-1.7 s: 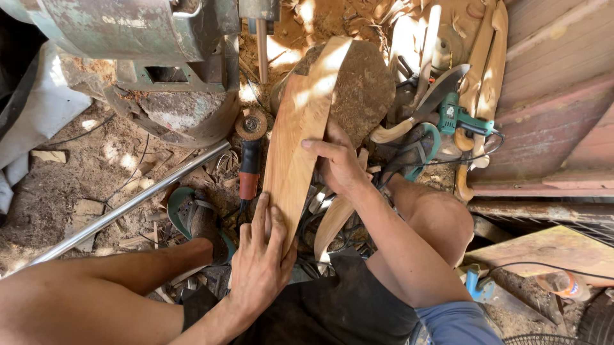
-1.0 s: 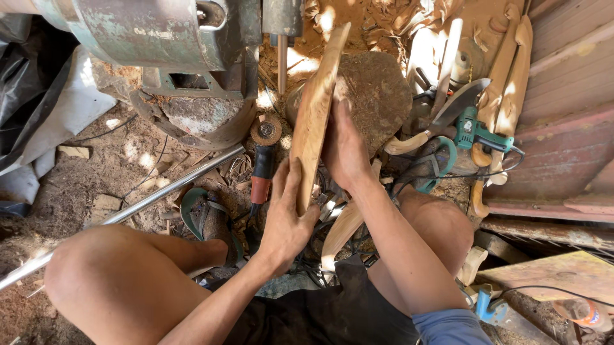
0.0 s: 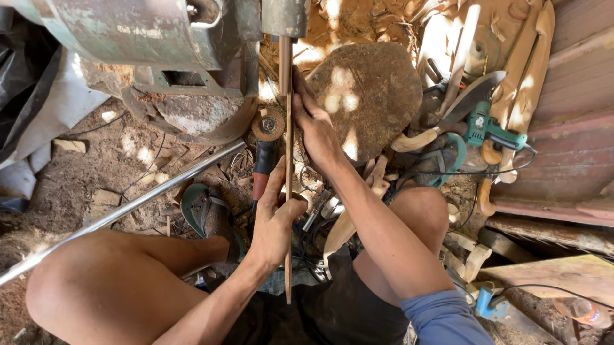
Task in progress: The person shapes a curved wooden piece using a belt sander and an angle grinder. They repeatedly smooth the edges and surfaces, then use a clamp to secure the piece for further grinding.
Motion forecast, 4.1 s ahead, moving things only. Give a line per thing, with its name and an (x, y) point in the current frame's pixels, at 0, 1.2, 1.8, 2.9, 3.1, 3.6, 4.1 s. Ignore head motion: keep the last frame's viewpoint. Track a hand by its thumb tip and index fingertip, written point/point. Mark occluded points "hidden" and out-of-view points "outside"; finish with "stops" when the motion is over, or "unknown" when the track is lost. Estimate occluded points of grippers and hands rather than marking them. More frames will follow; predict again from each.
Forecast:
curved flat wooden piece: (289, 168) (336, 151) (334, 146) (370, 121) (371, 121) (372, 131) (364, 135)
left hand: (299, 205)/(285, 156) (332, 208)/(338, 191) (329, 210)/(335, 183) (255, 157)/(261, 148) (222, 125)/(217, 132) (202, 55)/(177, 64) (188, 66)/(167, 70)
right hand: (297, 97)/(294, 73) (350, 104)/(329, 119) (349, 93)/(327, 111) (400, 106)/(359, 79) (411, 117)/(361, 95) (377, 143)/(377, 141) (374, 146)/(380, 148)

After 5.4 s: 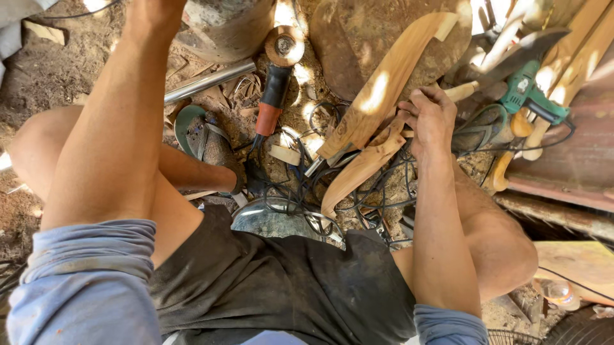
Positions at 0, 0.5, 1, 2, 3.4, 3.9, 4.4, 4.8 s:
curved flat wooden piece: (382, 86) (382, 86) (382, 86) (382, 86) (371, 79) (308, 64) (310, 67) (319, 67)
black and orange angle grinder: (275, 88) (275, 88) (275, 88) (305, 112) (453, 177) (361, 143) (352, 123) (339, 126)
right hand: (416, 91)/(416, 88) (402, 92)/(402, 90) (395, 95)/(395, 94) (363, 149)/(361, 146) (438, 166)/(430, 155) (338, 150)/(342, 128) (329, 134)/(345, 107) (315, 139)/(332, 109)

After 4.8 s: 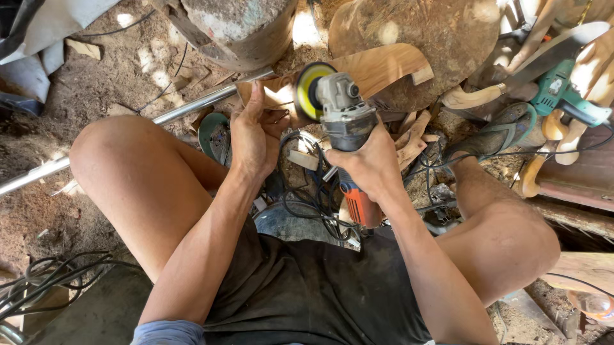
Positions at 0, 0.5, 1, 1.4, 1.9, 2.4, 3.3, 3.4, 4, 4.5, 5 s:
black and orange angle grinder: (351, 144) (357, 141) (383, 138) (367, 139) (367, 141) (370, 140) (375, 139) (377, 136) (359, 149) (358, 151) (365, 152)
left hand: (254, 81)/(273, 85) (251, 86)/(264, 93) (257, 95)/(262, 93) (257, 91)/(265, 91) (258, 93)/(269, 93) (265, 92)/(270, 92) (261, 91)/(267, 87) (262, 89)/(267, 82) (241, 82)/(280, 83) stops
right hand: (328, 155)/(346, 125) (333, 154)/(350, 125) (360, 144)/(373, 119) (344, 151)/(359, 124) (342, 150)/(356, 120) (344, 148)/(351, 127) (350, 146)/(359, 124) (354, 140)/(362, 121) (334, 156)/(347, 129) (333, 158)/(348, 131) (339, 159)/(354, 132)

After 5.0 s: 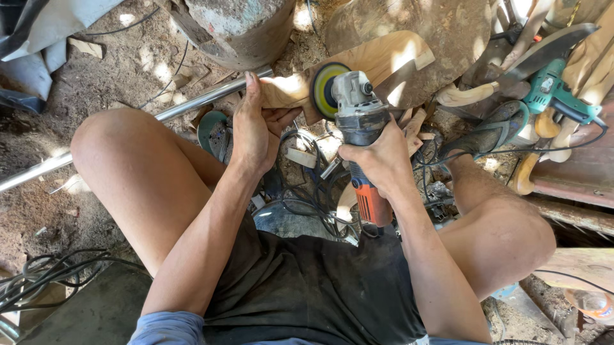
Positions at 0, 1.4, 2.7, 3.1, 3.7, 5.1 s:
curved flat wooden piece: (343, 74) (347, 75) (335, 97) (328, 98) stops
black and orange angle grinder: (365, 144) (352, 149) (384, 141) (381, 144) (401, 142) (378, 140)
left hand: (244, 77)/(280, 80) (252, 75)/(286, 83) (257, 76)/(266, 67) (254, 83)/(256, 77) (264, 96)/(260, 86) (257, 86)/(273, 84)
right hand: (339, 151)/(354, 125) (330, 164)/(351, 132) (360, 148)/(372, 122) (358, 151)/(368, 132) (383, 148)/(391, 136) (353, 144)/(361, 127)

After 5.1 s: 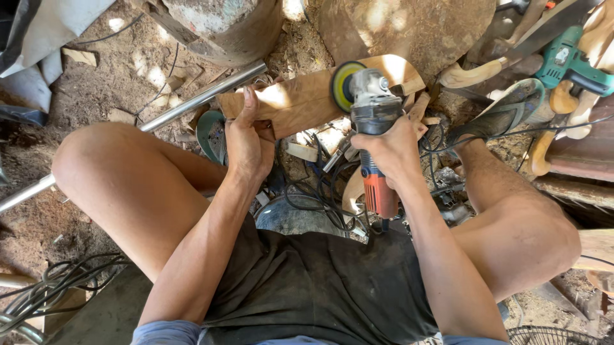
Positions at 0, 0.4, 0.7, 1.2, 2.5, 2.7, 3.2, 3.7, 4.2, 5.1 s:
curved flat wooden piece: (321, 94) (328, 86) (321, 89) (321, 89) (332, 77) (332, 70) (328, 81) (336, 76) (342, 75) (386, 109)
black and orange angle grinder: (376, 136) (344, 145) (363, 138) (365, 141) (343, 148) (345, 143) (358, 147) (347, 152) (341, 154) (436, 139)
left hand: (244, 90)/(261, 85) (236, 90)/(262, 91) (237, 91)/(262, 89) (234, 84)/(262, 81) (221, 85)/(266, 89) (222, 88)/(266, 87) (220, 87)/(270, 92) (232, 83)/(283, 82) (244, 87)/(292, 80) (328, 95)/(325, 92)
right hand: (350, 142)/(357, 124) (324, 159)/(344, 124) (338, 148)/(356, 119) (341, 150)/(353, 125) (323, 165)/(341, 128) (326, 159)/(343, 125) (332, 157)/(345, 128) (322, 167)/(338, 132) (318, 172)/(339, 131) (412, 142)/(423, 119)

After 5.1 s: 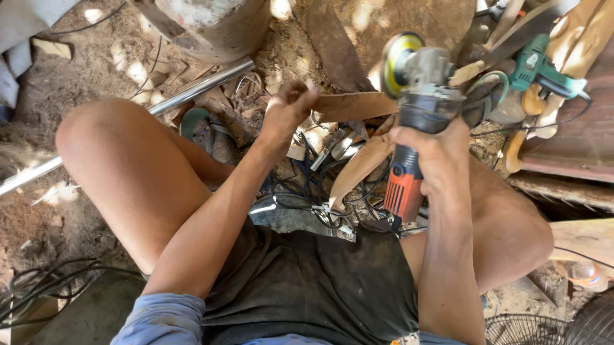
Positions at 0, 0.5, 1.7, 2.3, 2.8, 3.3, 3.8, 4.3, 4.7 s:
curved flat wooden piece: (369, 105) (388, 138) (377, 58) (385, 56) (353, 61) (359, 61) (360, 67) (358, 67) (354, 68)
black and orange angle grinder: (417, 129) (489, 142) (514, 141) (443, 140) (374, 136) (367, 139) (346, 142) (348, 139) (351, 145)
left hand: (314, 92)/(311, 90) (320, 166)/(324, 161) (370, 71)/(372, 36) (302, 70)/(301, 62) (263, 77)/(286, 73) (262, 79)/(295, 73) (261, 82)/(302, 77) (248, 83)/(305, 76) (274, 81)/(295, 89)
right hand: (395, 132)/(405, 111) (473, 132)/(480, 122) (499, 135)/(500, 129) (423, 138)/(431, 125) (353, 144)/(365, 121) (345, 151)/(352, 130) (326, 156)/(341, 125) (326, 151)/(339, 122) (331, 158)/(348, 128)

